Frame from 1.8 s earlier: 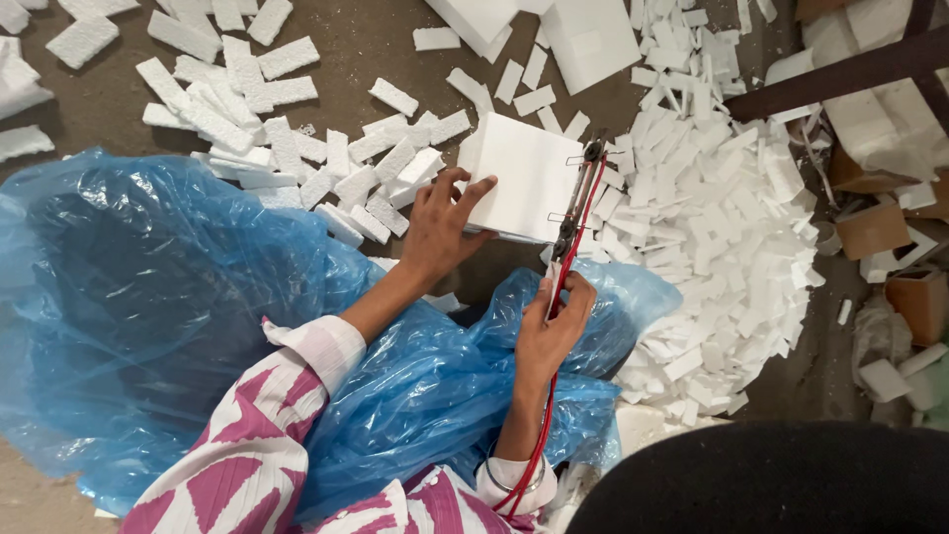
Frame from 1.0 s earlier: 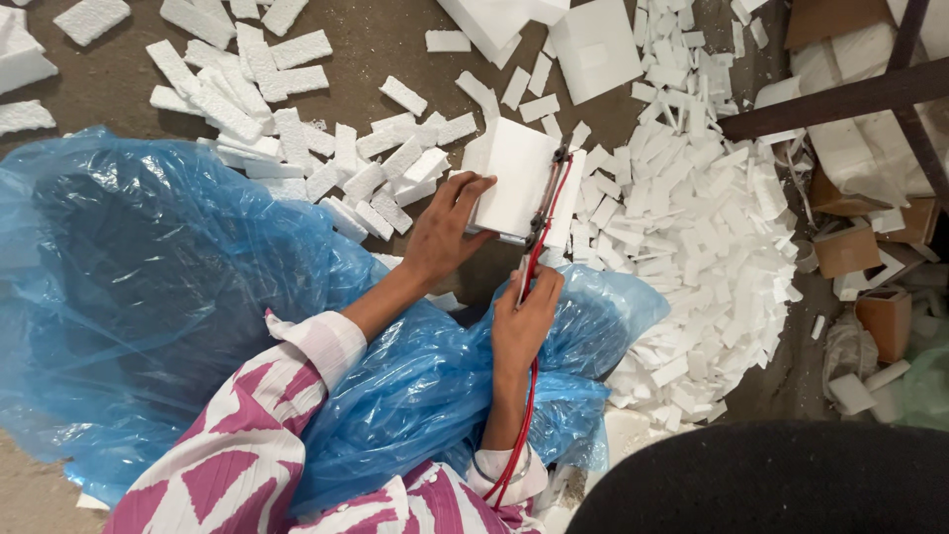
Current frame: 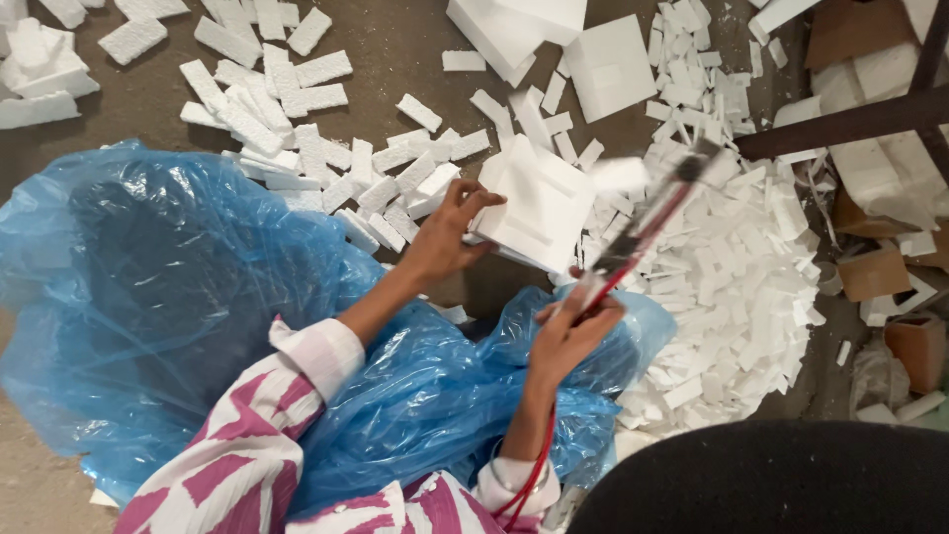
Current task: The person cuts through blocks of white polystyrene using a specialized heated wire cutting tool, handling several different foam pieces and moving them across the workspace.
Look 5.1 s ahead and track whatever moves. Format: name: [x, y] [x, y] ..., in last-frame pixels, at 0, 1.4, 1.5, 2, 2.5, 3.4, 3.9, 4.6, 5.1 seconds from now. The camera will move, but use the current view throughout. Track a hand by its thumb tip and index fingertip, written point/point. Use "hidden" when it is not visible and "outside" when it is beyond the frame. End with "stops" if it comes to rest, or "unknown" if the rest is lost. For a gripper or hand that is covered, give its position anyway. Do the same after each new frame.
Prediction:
hot wire cutter with red cable: [635, 237] [604, 240] [597, 242] [575, 237] [565, 235] [533, 231] [643, 253] [642, 242] [637, 242]
white square foam block: [531, 15] [531, 15] [531, 15] [531, 15] [531, 15] [531, 15] [531, 15] [531, 15] outside
left hand: [494, 248]/[497, 199] [508, 256]/[506, 201] [508, 257]/[506, 203] [506, 257]/[508, 203] [504, 255]/[508, 200] [501, 251]/[506, 193] [453, 210]/[433, 160] [383, 0]/outside [523, 62]/outside
right hand: [577, 284]/[587, 286] [574, 296]/[591, 287] [568, 298]/[584, 290] [558, 297]/[569, 292] [541, 292]/[550, 289] [512, 287]/[523, 285] [597, 284]/[601, 287] [571, 261]/[600, 277] [566, 265]/[594, 277]

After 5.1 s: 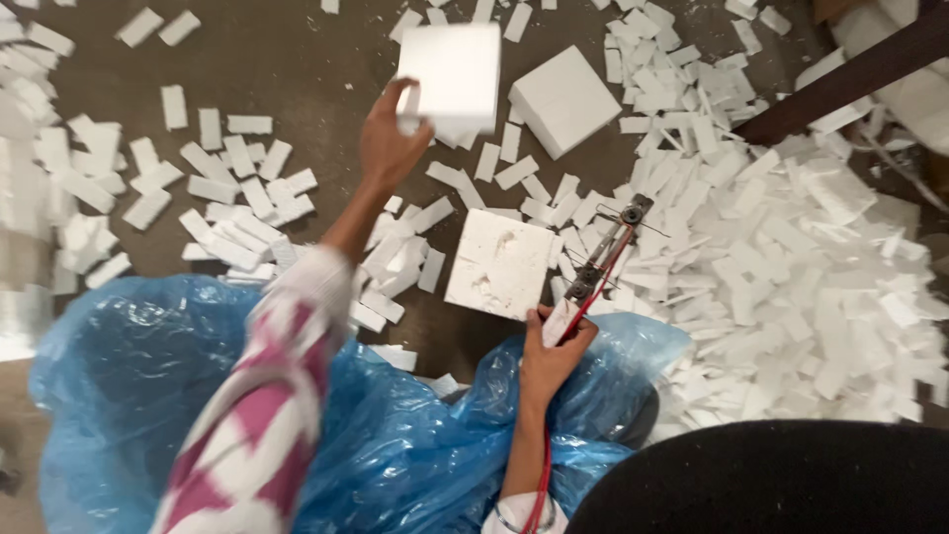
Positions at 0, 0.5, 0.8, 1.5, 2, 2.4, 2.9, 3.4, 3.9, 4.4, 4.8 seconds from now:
hot wire cutter with red cable: [598, 268] [594, 288] [582, 275] [573, 269] [577, 265] [552, 279] [504, 291] [485, 286] [457, 289] [509, 294] [604, 300]
white square foam block: [449, 76] [448, 272] [457, 264] [459, 269] [446, 267] [439, 266] [442, 263] [452, 263] [468, 261] [474, 264] [482, 270]
left hand: [436, 134]/[419, 80] [431, 309]/[439, 267] [436, 309]/[435, 265] [442, 317]/[425, 258] [445, 316]/[423, 256] [443, 314]/[426, 255] [443, 315]/[428, 257] [437, 314]/[422, 264] [441, 315]/[427, 263] [438, 316]/[431, 263] [399, 266]/[403, 247]
right hand: [531, 309]/[563, 314] [530, 313]/[558, 315] [523, 312]/[552, 312] [523, 308]/[548, 305] [525, 300]/[553, 298] [524, 344]/[545, 342] [487, 351]/[504, 340] [466, 346]/[484, 341] [443, 350]/[460, 338] [478, 356]/[498, 346] [552, 335]/[567, 342]

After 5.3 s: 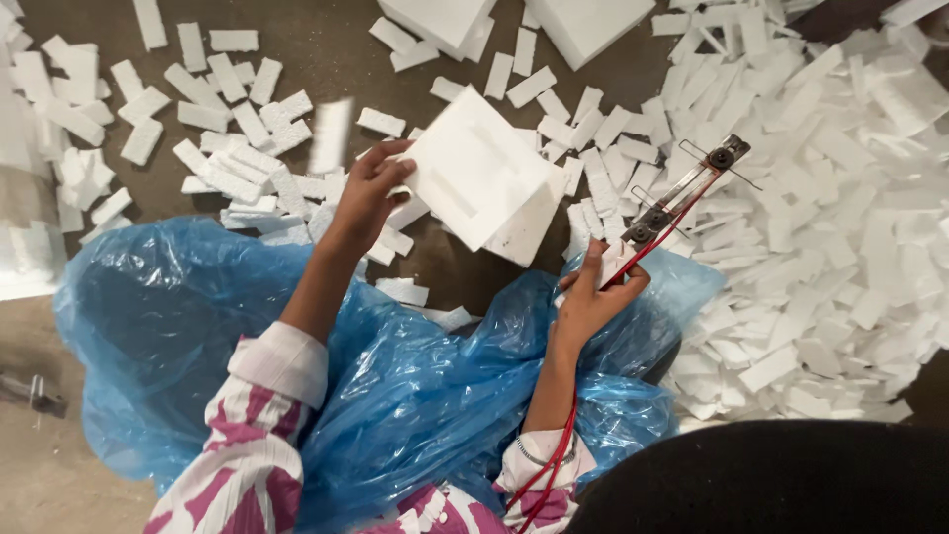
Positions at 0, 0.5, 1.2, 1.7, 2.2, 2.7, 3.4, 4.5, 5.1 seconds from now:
hot wire cutter with red cable: [664, 214] [638, 202] [617, 193] [618, 187] [562, 217] [541, 219] [509, 223] [625, 187] [654, 217]
white square foam block: [472, 166] [492, 194] [507, 193] [506, 193] [501, 188] [503, 187] [500, 191] [496, 193] hidden
left hand: [394, 158]/[408, 140] [446, 238]/[418, 169] [471, 266]/[461, 187] [477, 258]/[458, 192] [478, 253]/[456, 190] [476, 254]/[459, 193] [472, 253]/[453, 195] [468, 242]/[424, 183] [420, 206]/[373, 175]
right hand: [594, 246]/[615, 255] [579, 240]/[600, 241] [557, 241]/[588, 238] [561, 238]/[589, 237] [542, 287]/[559, 278] [524, 296]/[542, 281] [493, 288]/[506, 284] [574, 250]/[587, 252] [570, 246]/[609, 258]

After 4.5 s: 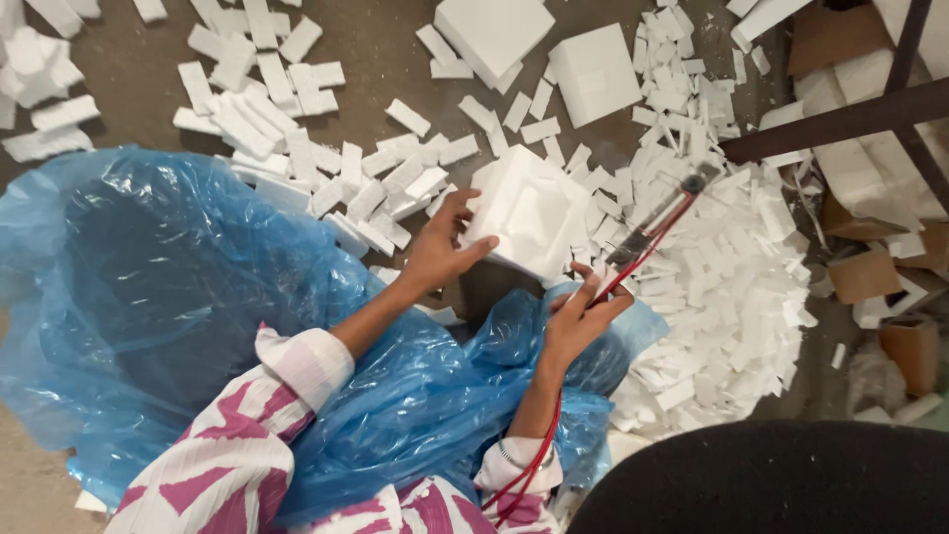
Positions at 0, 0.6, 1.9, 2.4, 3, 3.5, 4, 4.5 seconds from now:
hot wire cutter with red cable: [647, 234] [649, 264] [622, 251] [616, 246] [615, 242] [607, 252] [567, 246] [557, 245]
white square foam block: [494, 31] [494, 31] [526, 208] [528, 208] [529, 210] [529, 206] stops
left hand: [498, 250]/[472, 187] [463, 206]/[427, 166] [497, 259]/[485, 189] [498, 259]/[511, 194] [500, 260]/[505, 198] [493, 257]/[501, 202] stops
right hand: [593, 277]/[599, 281] [577, 273]/[604, 290] [559, 271]/[585, 278] [554, 270]/[581, 276] [558, 273]/[582, 276] [568, 307]/[582, 303] [537, 303]/[553, 292] [525, 297]/[542, 289]

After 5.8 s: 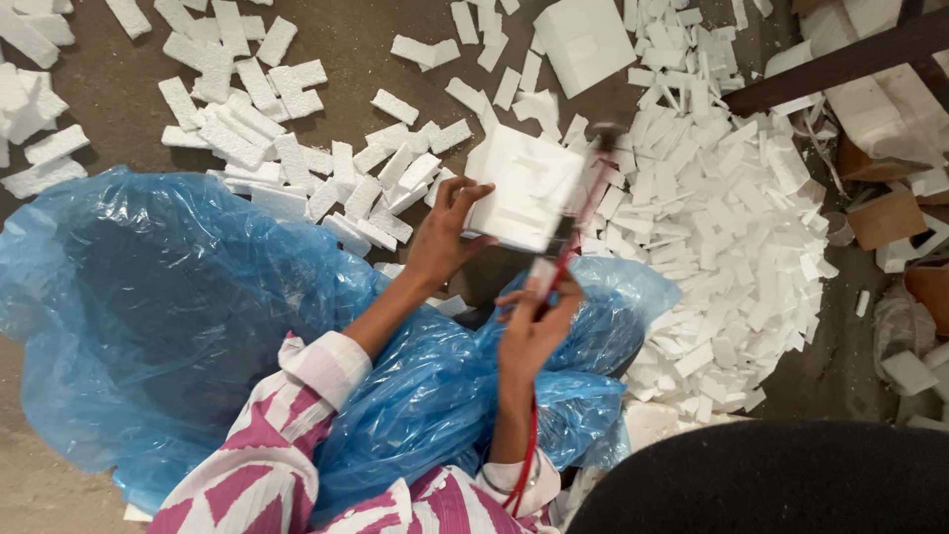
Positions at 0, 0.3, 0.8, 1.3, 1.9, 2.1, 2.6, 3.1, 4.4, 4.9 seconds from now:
hot wire cutter with red cable: [571, 220] [654, 224] [628, 216] [615, 216] [624, 219] [587, 225] [557, 229] [531, 221] [645, 225] [637, 226]
white square foam block: [525, 188] [516, 211] [533, 190] [534, 197] [528, 195] [527, 196] [517, 191] [521, 192] [402, 176] hidden
left hand: [491, 239]/[487, 183] [477, 214]/[468, 161] [472, 217]/[469, 172] [492, 253]/[498, 188] [495, 245]/[495, 190] [494, 245]/[495, 189] [494, 244]/[496, 191] [492, 243]/[490, 187] [328, 157]/[317, 106] [586, 104]/[589, 58]
right hand: [534, 276]/[549, 270] [597, 258]/[611, 266] [573, 250]/[592, 259] [563, 249]/[586, 253] [589, 276]/[604, 269] [564, 285]/[580, 275] [540, 284]/[556, 278] [509, 275]/[523, 272] [586, 251]/[606, 263] [571, 251]/[603, 262]

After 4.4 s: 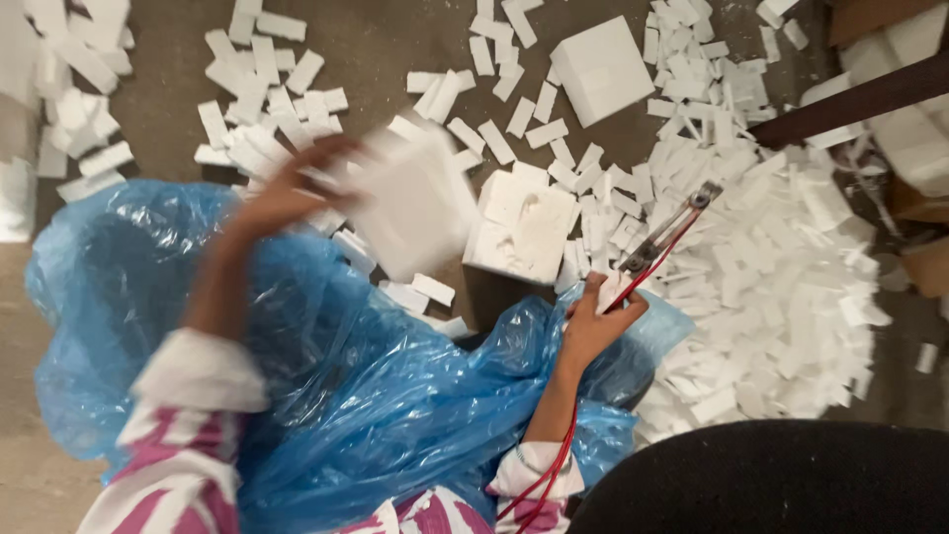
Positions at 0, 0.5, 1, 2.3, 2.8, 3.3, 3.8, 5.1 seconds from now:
hot wire cutter with red cable: [655, 245] [649, 246] [668, 252] [610, 230] [609, 247] [561, 246] [547, 253] [625, 238]
white square foam block: [602, 70] [602, 70] [591, 60] [513, 222] [521, 215] stops
left hand: [334, 184]/[327, 137] [590, 125]/[592, 80] [567, 78]/[575, 57] [484, 278]/[484, 210] [484, 270]/[484, 207] [483, 268]/[482, 205] [485, 269]/[478, 206] [480, 260]/[465, 208]
right hand: [594, 273]/[616, 284] [579, 272]/[613, 284] [601, 272]/[628, 285] [554, 265]/[581, 272] [571, 304]/[584, 306] [531, 312]/[549, 305] [521, 308]/[537, 306] [579, 285]/[590, 287]

